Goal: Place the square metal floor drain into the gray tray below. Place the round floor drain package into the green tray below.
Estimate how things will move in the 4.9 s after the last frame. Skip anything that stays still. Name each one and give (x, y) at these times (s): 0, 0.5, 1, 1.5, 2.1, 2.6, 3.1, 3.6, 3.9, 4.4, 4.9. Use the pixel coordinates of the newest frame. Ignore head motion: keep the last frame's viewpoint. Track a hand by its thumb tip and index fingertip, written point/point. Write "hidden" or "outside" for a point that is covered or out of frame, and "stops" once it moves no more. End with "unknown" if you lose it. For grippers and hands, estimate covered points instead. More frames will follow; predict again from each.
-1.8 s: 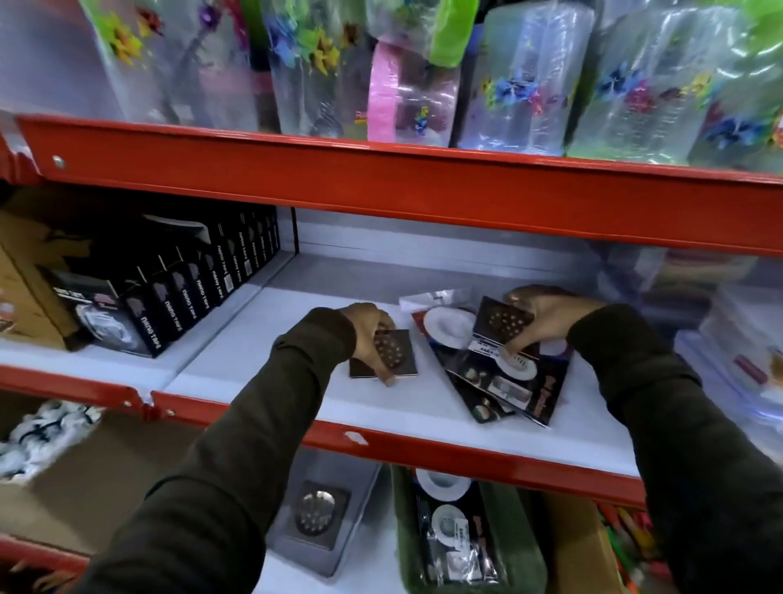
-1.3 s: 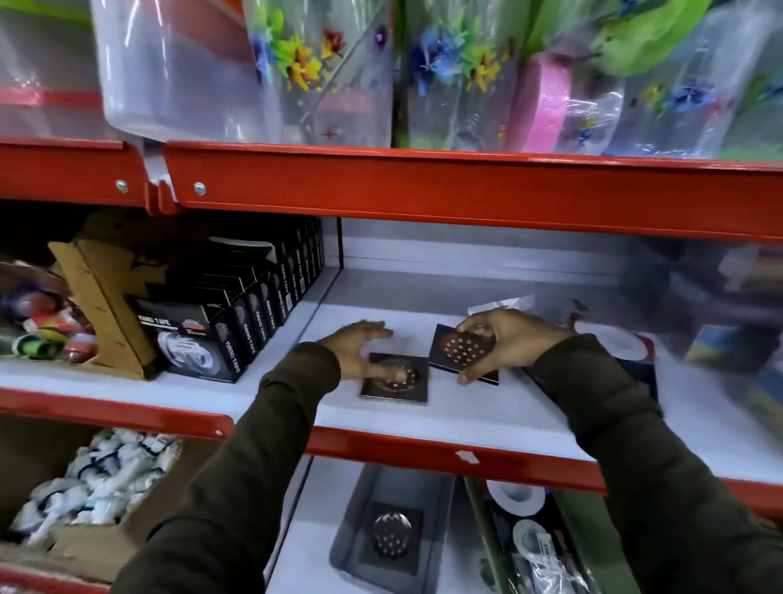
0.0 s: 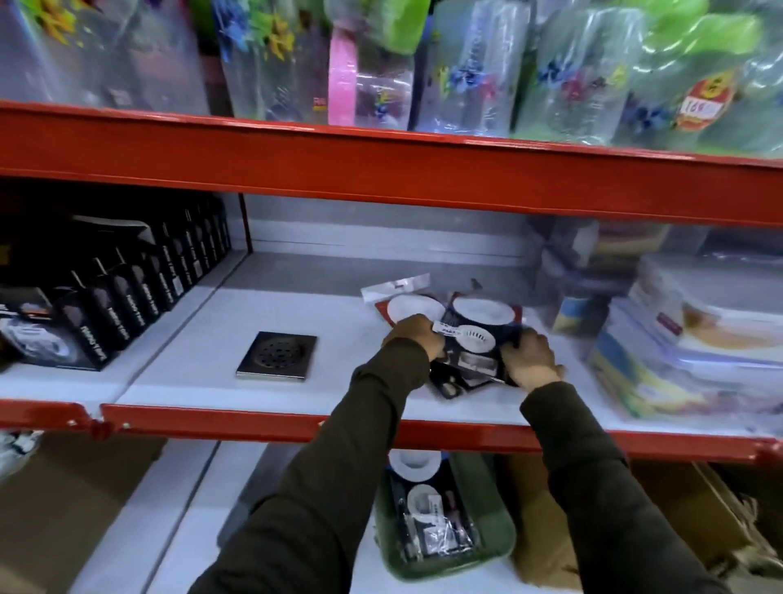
square metal floor drain: hidden hidden hidden hidden hidden (247, 358) (247, 358) (266, 356) (254, 371) (281, 506) (258, 515)
square metal floor drain: (278, 355) (278, 355) (278, 355) (278, 355) (285, 353) (260, 523) (225, 513) (207, 510) (207, 510) hidden hidden
round white floor drain package: (477, 339) (436, 340) (459, 356) (454, 345) (449, 356) stops
round white floor drain package: (418, 318) (394, 311) hidden hidden hidden hidden hidden hidden hidden hidden hidden
left hand: (440, 341)/(437, 348) (427, 375)/(415, 372) (424, 376)/(413, 365) (338, 336)/(332, 305) (190, 371)/(191, 322) (195, 372)/(192, 322) (196, 372)/(193, 321) (194, 372)/(191, 320) (191, 373)/(188, 321) (195, 371)/(189, 319) (195, 373)/(198, 325)
right hand: (508, 349)/(514, 338) (470, 335)/(464, 311) (503, 376)/(501, 366) (408, 343)/(421, 317) (254, 385)/(285, 332) (228, 581)/(254, 518) (188, 541)/(211, 512) (254, 387)/(280, 358) (240, 412)/(258, 353) (271, 547)/(297, 484) (242, 509)/(263, 496)

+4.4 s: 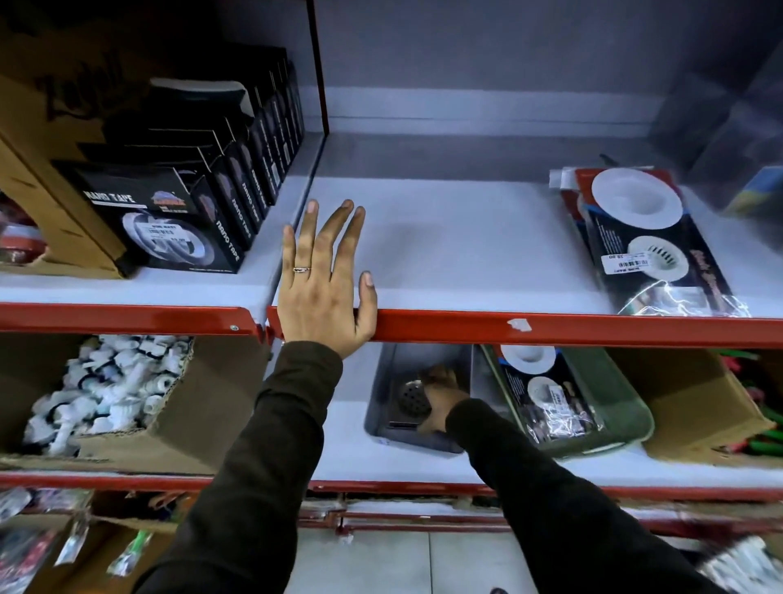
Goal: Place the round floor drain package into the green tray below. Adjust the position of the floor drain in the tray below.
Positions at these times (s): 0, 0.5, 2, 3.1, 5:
square metal floor drain: (412, 399) (422, 410) (494, 445) hidden (422, 404)
round white floor drain package: (648, 242) (648, 242) (653, 485) (649, 438) hidden
round white floor drain package: hidden hidden (655, 248) (666, 239) (580, 406)
left hand: (361, 270)/(348, 207) (364, 271)/(357, 215) (603, 540)/(605, 533) (646, 281)/(599, 264) (394, 380)/(392, 396)
right hand: (417, 434)/(423, 379) (416, 406)/(422, 393) (702, 529)/(659, 491) (734, 276)/(722, 262) (443, 370)/(433, 393)

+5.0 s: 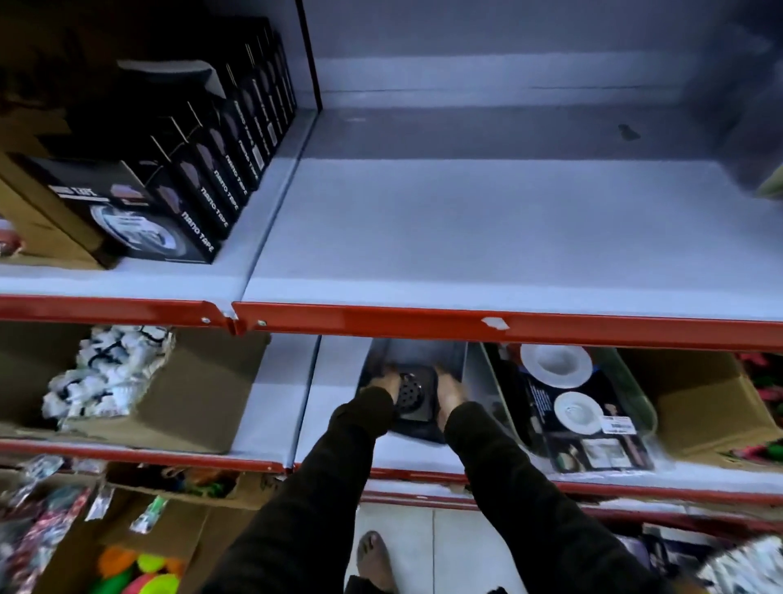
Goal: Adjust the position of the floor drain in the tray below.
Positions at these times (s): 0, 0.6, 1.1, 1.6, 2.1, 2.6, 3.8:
round white floor drain package: (573, 402) (573, 402) (573, 402) (570, 398) (567, 382) (562, 384) (572, 418)
gray plastic tray: (414, 387) (414, 387) (414, 387) (414, 387) (414, 387) (414, 387) (446, 412)
left hand: (385, 368)/(385, 382) (402, 393)/(402, 356) (396, 385)/(408, 364) (528, 393)/(519, 374) (544, 379)/(508, 365) (538, 363)/(502, 361) (487, 532)/(493, 471)
right hand: (435, 359)/(429, 380) (418, 423)/(424, 368) (416, 420)/(418, 367) (583, 379)/(614, 372) (588, 378)/(591, 357) (566, 340)/(562, 337) (535, 542)/(521, 489)

